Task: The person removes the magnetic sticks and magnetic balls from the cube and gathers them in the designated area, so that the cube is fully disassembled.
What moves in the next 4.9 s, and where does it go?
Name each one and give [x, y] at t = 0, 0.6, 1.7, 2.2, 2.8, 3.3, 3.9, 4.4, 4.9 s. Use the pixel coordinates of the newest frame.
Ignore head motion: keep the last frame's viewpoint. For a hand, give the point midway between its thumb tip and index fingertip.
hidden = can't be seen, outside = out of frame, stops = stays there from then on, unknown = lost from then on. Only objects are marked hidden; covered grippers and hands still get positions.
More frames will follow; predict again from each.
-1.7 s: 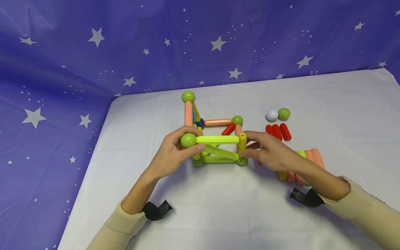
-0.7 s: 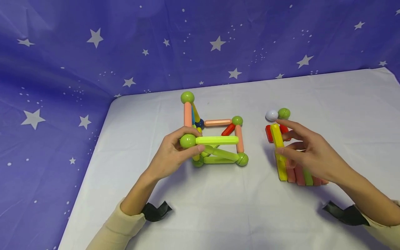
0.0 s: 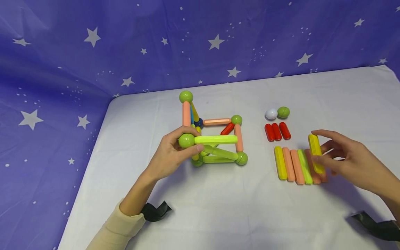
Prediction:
long yellow magnetic stick: [316, 153] [330, 165] [326, 164] stops
long lime magnetic stick: [216, 140] [216, 140] [216, 140] [216, 140] [216, 139] [240, 134] [293, 141] [330, 145] [343, 156]
left hand: [200, 144] [200, 144] [200, 143] [200, 143] [200, 143] [199, 142] [197, 132] [191, 125] [191, 125]
right hand: [314, 146] [325, 157] [314, 153] [252, 146] [221, 143] [241, 137] [289, 138] [328, 142] [340, 153]

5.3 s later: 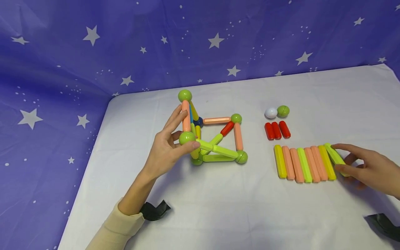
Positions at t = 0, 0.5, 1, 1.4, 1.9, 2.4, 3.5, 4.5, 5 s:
long lime magnetic stick: [226, 151] [226, 151] [226, 151] [226, 151] [224, 151] [224, 150] [225, 150] [274, 153] [342, 154]
right hand: [334, 158] [334, 155] [321, 147] [253, 157] [223, 155] [223, 154] [219, 150] [266, 146] [333, 145]

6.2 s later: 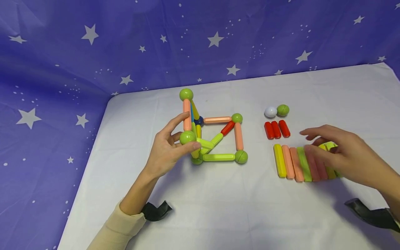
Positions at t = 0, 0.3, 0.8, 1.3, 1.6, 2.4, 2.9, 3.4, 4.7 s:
short lime magnetic stick: [205, 143] [205, 143] [204, 144] [218, 142] [252, 134] [291, 129] stops
green magnetic ball: [188, 138] [188, 138] [188, 138] [188, 138] [188, 138] [188, 138] [188, 138] [188, 138] [196, 147]
long yellow magnetic stick: [195, 153] [195, 153] [195, 153] [195, 153] [195, 153] [195, 153] [195, 153] [195, 153] [203, 158]
long salmon-pink magnetic stick: [187, 115] [187, 115] [187, 115] [187, 115] [187, 115] [187, 115] [187, 115] [187, 115] [188, 125]
right hand: [303, 144] [243, 148] [202, 147] [216, 144] [250, 135] [288, 126] [266, 143] [238, 161] [246, 157]

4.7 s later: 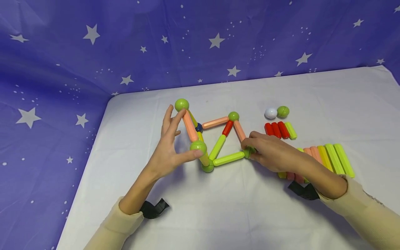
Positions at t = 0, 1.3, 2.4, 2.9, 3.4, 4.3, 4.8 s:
magnetic stick-and-ball cube frame: [214, 138] [210, 138] [211, 145] stops
green magnetic ball: [198, 148] [210, 153] [238, 147] [241, 149] [241, 146] [253, 140] [285, 126]
long yellow magnetic stick: [204, 159] [214, 163] [234, 159] [236, 154] stops
long salmon-pink magnetic stick: [190, 126] [194, 132] [208, 144] [211, 147] stops
left hand: [191, 126] [185, 119] [185, 142] [192, 149] stops
right hand: [246, 158] [242, 137] [231, 139] [235, 152] [236, 150] [246, 140] [282, 127]

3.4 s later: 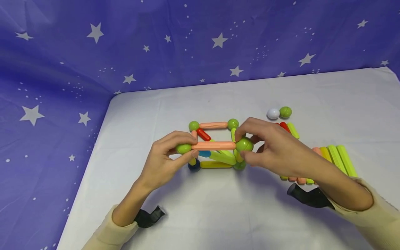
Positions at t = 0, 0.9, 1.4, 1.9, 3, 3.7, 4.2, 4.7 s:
green magnetic ball: [244, 146] [257, 139] [289, 127] [302, 110] [299, 111] [305, 113] stops
long yellow magnetic stick: [240, 156] [240, 156] [240, 156] [240, 156] [240, 156] [240, 156] [239, 152] [242, 146]
left hand: [196, 150] [196, 149] [195, 149] [194, 149] [188, 146] [187, 150] stops
right hand: [239, 149] [248, 140] [284, 127] [297, 109] [299, 109] [266, 131] [238, 160] [240, 154]

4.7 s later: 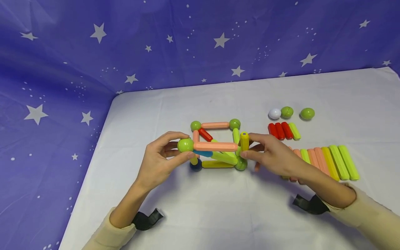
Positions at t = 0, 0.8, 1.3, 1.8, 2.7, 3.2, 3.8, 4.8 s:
long yellow magnetic stick: [244, 145] [335, 147] [358, 160] [355, 162] [352, 156] stops
long salmon-pink magnetic stick: [216, 147] [216, 147] [216, 147] [216, 147] [216, 147] [220, 154] [289, 151] [330, 156]
right hand: [241, 154] [331, 139] [354, 149] [353, 147] [229, 152] [216, 153] [287, 148] unknown

